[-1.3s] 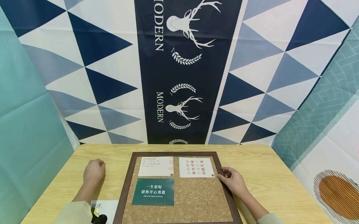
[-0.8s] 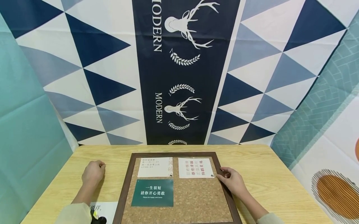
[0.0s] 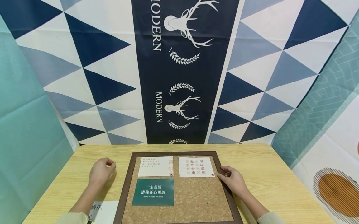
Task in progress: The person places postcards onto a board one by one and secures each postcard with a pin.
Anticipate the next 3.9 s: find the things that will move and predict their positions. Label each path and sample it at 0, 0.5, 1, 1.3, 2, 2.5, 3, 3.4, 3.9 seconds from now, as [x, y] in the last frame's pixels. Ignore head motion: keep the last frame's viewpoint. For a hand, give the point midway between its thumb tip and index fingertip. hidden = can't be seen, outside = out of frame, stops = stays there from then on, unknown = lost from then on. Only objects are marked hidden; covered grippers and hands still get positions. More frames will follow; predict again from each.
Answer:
small gold push pin: [109, 165] [118, 165] [126, 165] [130, 167] [135, 173] [137, 174] [139, 174] [140, 175] [139, 177]
left hand: [119, 165] [129, 164] [136, 165] [139, 167] [141, 175] [142, 177] [147, 174] [149, 176] [148, 179]
right hand: [226, 172] [225, 170] [222, 168] [216, 168] [193, 176] [184, 183] [182, 185] [180, 185] [175, 187]

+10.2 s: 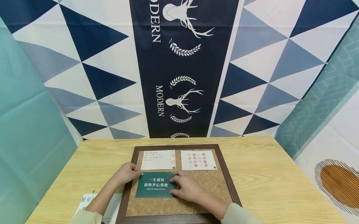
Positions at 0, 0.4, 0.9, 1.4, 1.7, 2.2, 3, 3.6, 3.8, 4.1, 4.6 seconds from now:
left hand: [144, 174] [144, 174] [144, 174] [144, 174] [144, 174] [144, 174] [146, 173] [135, 176] [128, 178] [117, 181] [97, 189]
right hand: [176, 189] [176, 189] [176, 188] [176, 188] [176, 188] [176, 188] [184, 178] [205, 166] [212, 164] [218, 163] [221, 164]

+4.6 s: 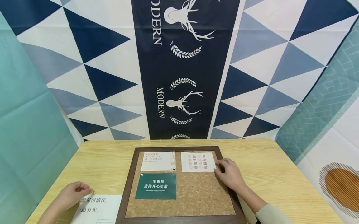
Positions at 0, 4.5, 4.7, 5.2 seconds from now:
white postcard with green lettering: [96, 212] [118, 191] [128, 189] [141, 185]
left hand: [97, 189] [106, 179] [115, 177] [128, 173]

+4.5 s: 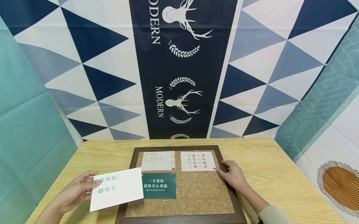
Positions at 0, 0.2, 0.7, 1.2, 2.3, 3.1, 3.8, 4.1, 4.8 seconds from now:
white postcard with green lettering: [117, 189] [126, 186] [139, 182] [149, 182] [170, 185] [182, 186] [190, 188] [192, 187] [196, 186]
left hand: [105, 179] [114, 176] [128, 172] [139, 172] [161, 174] [173, 173] [182, 175] [184, 174] [187, 175]

